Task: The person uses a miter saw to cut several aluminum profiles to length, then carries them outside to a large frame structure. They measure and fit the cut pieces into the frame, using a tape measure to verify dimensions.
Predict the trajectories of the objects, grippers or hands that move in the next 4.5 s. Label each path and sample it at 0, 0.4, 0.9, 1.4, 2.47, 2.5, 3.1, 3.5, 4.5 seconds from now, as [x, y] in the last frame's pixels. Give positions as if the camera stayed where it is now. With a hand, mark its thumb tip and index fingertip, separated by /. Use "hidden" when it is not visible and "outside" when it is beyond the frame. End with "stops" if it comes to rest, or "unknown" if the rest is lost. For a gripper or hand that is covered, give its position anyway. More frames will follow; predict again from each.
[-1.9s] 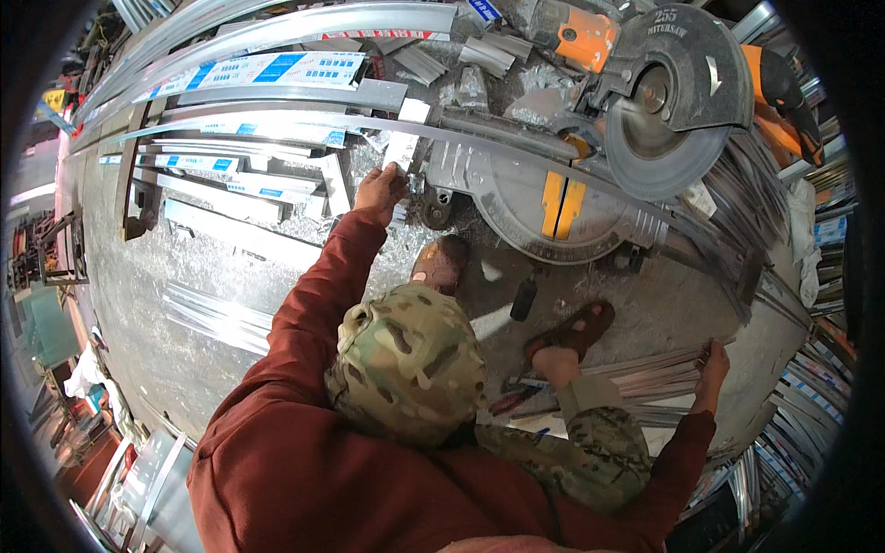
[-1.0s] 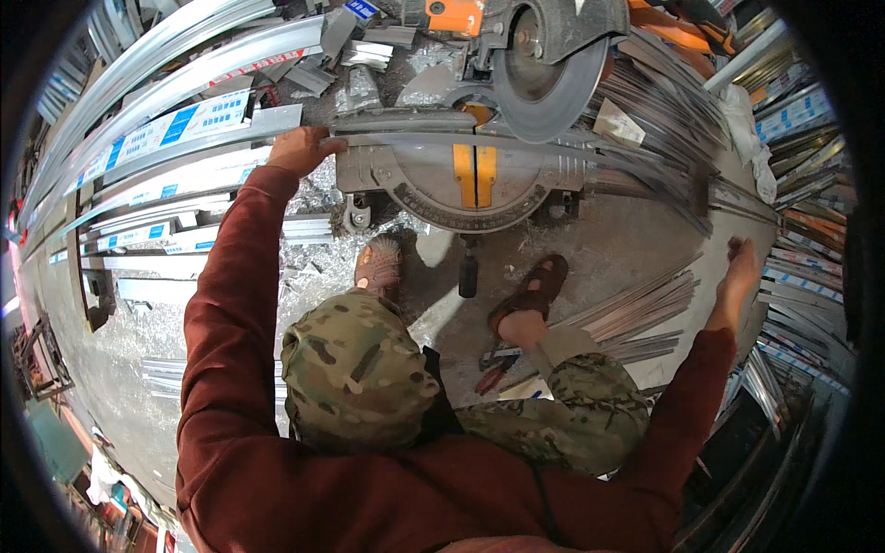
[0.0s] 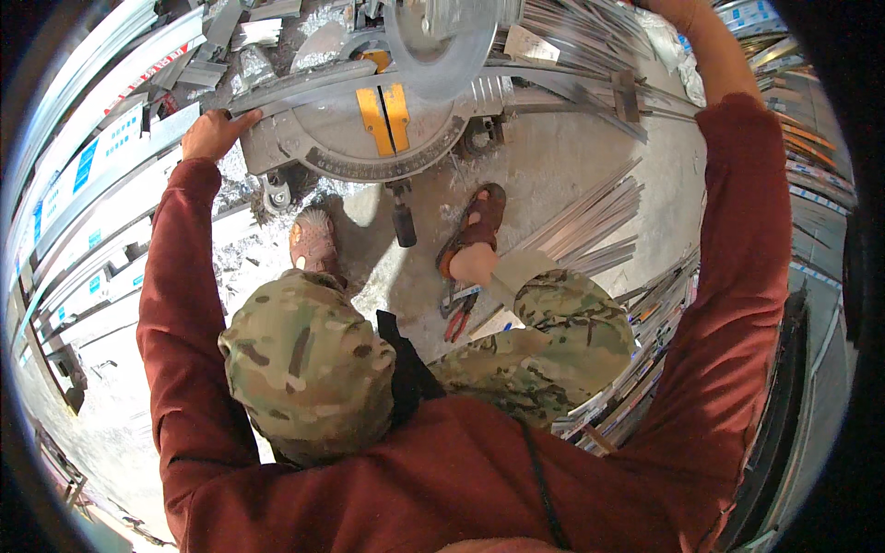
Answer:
miter saw with orange handle: [442, 28] [435, 47] [424, 60] [426, 62] [442, 11] [449, 4] outside stops
long thin aluminum strip: [235, 116] [237, 109] [231, 110] [232, 110] [217, 125] [217, 125] [198, 159] [202, 186] [190, 226]
short cut aluminum strip: hidden hidden hidden hidden hidden hidden [517, 90] [545, 171] [599, 231]
left hand: [260, 115]/[227, 131] [263, 114]/[231, 126] [261, 115]/[229, 127] [260, 114]/[228, 127] [252, 121]/[222, 131] [250, 122]/[221, 131] [233, 150]/[218, 147] [240, 184]/[222, 177] [218, 226]/[211, 208]
right hand: outside [544, 74]/[541, 47] [496, 145]/[528, 124] [489, 156]/[520, 135] [600, 47]/[592, 27] [628, 28]/[612, 8] [498, 97]/[507, 90] [537, 177]/[549, 168] [594, 226]/[601, 240]

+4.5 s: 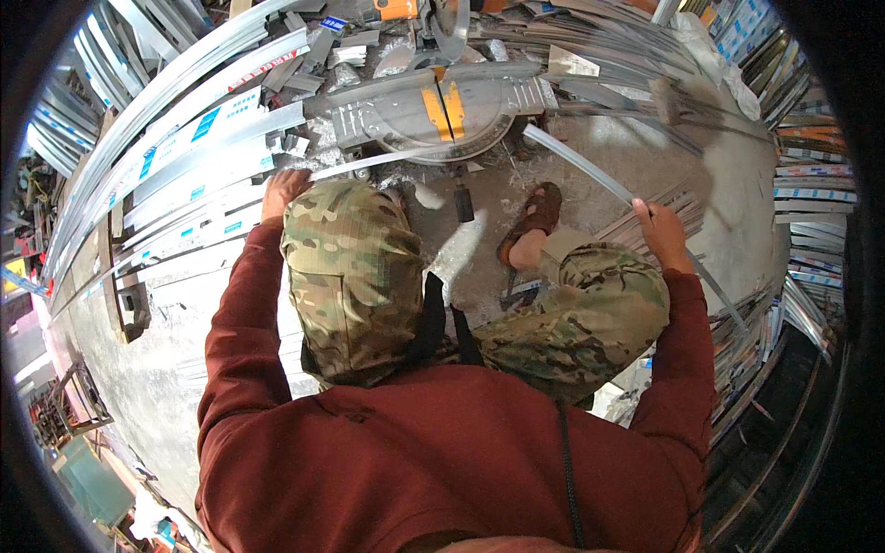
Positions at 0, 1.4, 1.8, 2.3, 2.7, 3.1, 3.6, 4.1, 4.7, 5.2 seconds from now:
miter saw with orange handle: [449, 21] [449, 21] [449, 21] [449, 21] [449, 21] [449, 21] [454, 2] [469, 56] [465, 66] [466, 69]
long thin aluminum strip: [288, 182] hidden [260, 194] [332, 185] [359, 141] [344, 115] [331, 108] [303, 109] stops
short cut aluminum strip: [643, 210] [258, 353] hidden hidden hidden hidden hidden hidden hidden hidden
left hand: [310, 187]/[307, 172] [278, 317]/[260, 331] [281, 189]/[268, 162] [417, 188]/[407, 178] [250, 194]/[236, 193] [325, 125]/[302, 118] [346, 115]/[322, 123] [365, 106]/[341, 116] [370, 102]/[349, 108] [371, 101]/[350, 108]
right hand: [635, 202]/[649, 223] [513, 265]/[506, 261] [575, 234]/[593, 233] [547, 172]/[541, 151] [654, 145]/[660, 127] [688, 77]/[704, 66] outside [565, 65]/[566, 46] [560, 93]/[572, 55] [570, 101]/[574, 61]

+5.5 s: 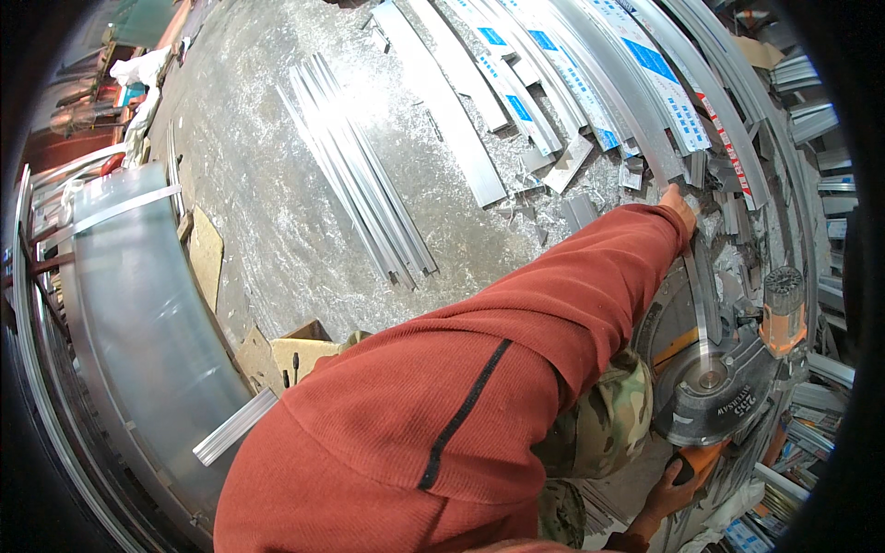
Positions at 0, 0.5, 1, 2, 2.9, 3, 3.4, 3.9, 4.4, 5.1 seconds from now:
miter saw with orange handle: [716, 391] [717, 391] [713, 394] [784, 409] stops
long thin aluminum strip: [669, 182] [669, 183] [673, 185] [664, 192] [672, 199] [672, 199] [672, 199] [654, 146] [630, 272] [680, 239]
short cut aluminum strip: hidden hidden hidden [700, 424] [631, 230] [502, 142] [402, 181] hidden hidden hidden
left hand: [685, 255]/[674, 225] [685, 257]/[674, 226] [684, 254]/[675, 226] [665, 216]/[663, 191] [619, 248]/[609, 249] [502, 170]/[512, 179] [417, 193]/[409, 200] [641, 171]/[662, 143] [628, 339]/[636, 318] [655, 192]/[635, 164]
right hand: [681, 462]/[712, 458] [678, 457]/[712, 455] [668, 455]/[705, 451] [690, 419]/[704, 415] outside outside/[644, 545] [600, 503]/[605, 498] [574, 497]/[576, 499] [640, 433]/[655, 426] [725, 527]/[735, 533]

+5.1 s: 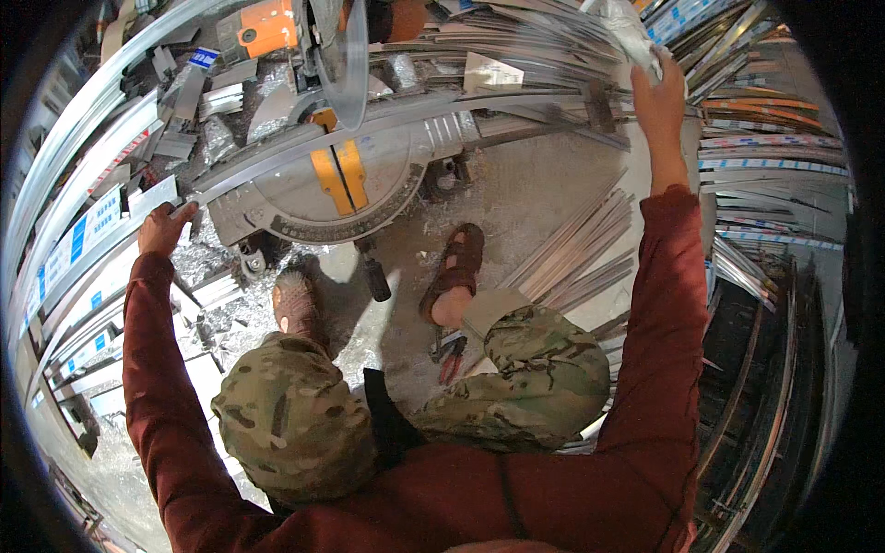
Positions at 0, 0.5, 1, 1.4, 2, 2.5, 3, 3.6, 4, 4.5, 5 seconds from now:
miter saw with orange handle: [343, 48] [392, 46] [392, 103] [377, 108] [374, 117] [366, 126] [351, 101] [329, 39] stops
long thin aluminum strip: [221, 185] [206, 183] [202, 184] [207, 180] [210, 178] [210, 178] [205, 183] [177, 210] [157, 216] [129, 273] [129, 273]
short cut aluminum strip: hidden hidden hidden hidden hidden hidden hidden [479, 109] [502, 178] [129, 334] [206, 400]
left hand: [192, 205]/[176, 219] [231, 185]/[206, 193] [238, 179]/[209, 189] [235, 181]/[210, 191] [236, 181]/[211, 190] [236, 182]/[209, 193] [230, 186]/[205, 198] [199, 204]/[184, 201] [188, 202]/[162, 184] [149, 349]/[153, 340] [216, 395]/[226, 400]
right hand: [636, 65]/[652, 46] outside [450, 176]/[453, 135] [435, 209]/[463, 176] [437, 219]/[464, 185] [430, 230]/[456, 196] [463, 130]/[481, 104] [471, 117]/[469, 100] [508, 180]/[496, 171] [515, 551]/outside [453, 403]/[432, 401]

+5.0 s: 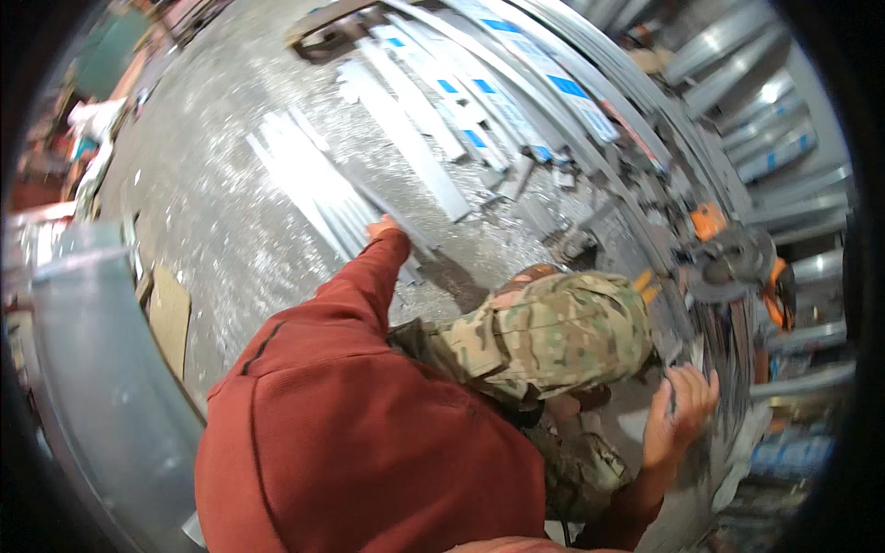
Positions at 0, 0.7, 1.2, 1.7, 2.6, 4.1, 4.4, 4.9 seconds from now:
miter saw with orange handle: [733, 263] [733, 263] [733, 263] [733, 263] [724, 276] [692, 291] stops
long thin aluminum strip: [595, 159] [586, 155] [596, 223] [654, 214] [609, 190] stops
left hand: [388, 216]/[379, 226] [564, 169]/[563, 166] [560, 230]/[552, 216] [569, 174]/[546, 153] [595, 201]/[572, 181] [598, 207]/[577, 184] stops
right hand: [669, 386]/[672, 374] [627, 426]/[630, 433] [642, 387]/[648, 380] [724, 408]/[737, 411] [753, 292]/[751, 322] [663, 345]/[677, 353] [659, 346]/[673, 354] [651, 347]/[666, 355]

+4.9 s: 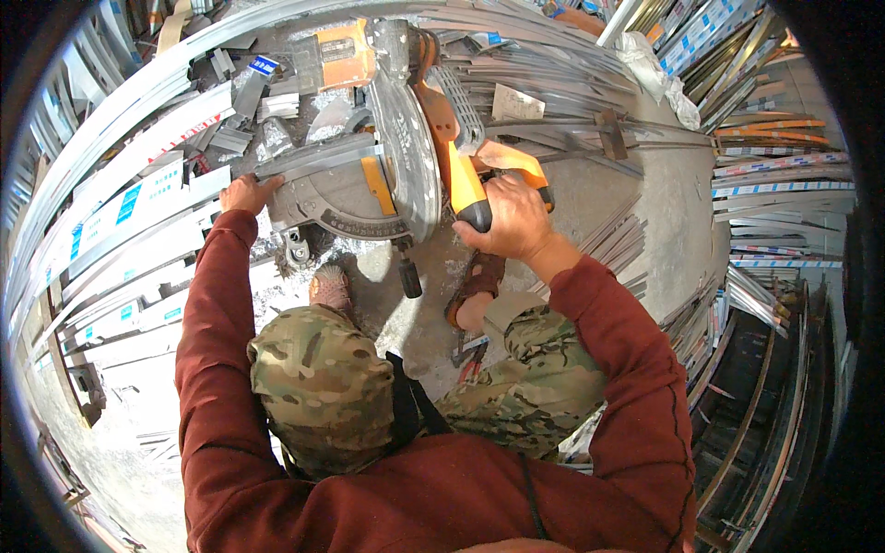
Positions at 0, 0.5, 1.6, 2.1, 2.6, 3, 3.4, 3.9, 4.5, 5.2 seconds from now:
miter saw with orange handle: [411, 145] [408, 103] [393, 64] [393, 64] [393, 64] [393, 64] [393, 64] [393, 64] [393, 64] [407, 122]
long thin aluminum strip: [257, 178] [252, 181] [174, 243] [174, 243] [174, 243] [205, 217] [261, 251] [245, 197] [258, 177] [257, 177]
short cut aluminum strip: hidden hidden [515, 263] [214, 430] [199, 427] hidden hidden hidden hidden hidden
left hand: [283, 180]/[254, 191] [276, 185]/[250, 193] [388, 252]/[372, 201] [224, 402]/[234, 390] [224, 293]/[206, 284] [228, 223]/[220, 214] [307, 250]/[293, 240] [216, 221]/[201, 230] [273, 184]/[243, 184] [290, 178]/[259, 186]
right hand: [458, 228]/[484, 205] [534, 83]/[526, 74] [516, 210]/[499, 187] [512, 310]/[492, 298] [587, 267]/[587, 266] [545, 249]/[554, 245] [497, 220]/[496, 206] [606, 149]/[617, 130] outside [484, 142]/[481, 90]

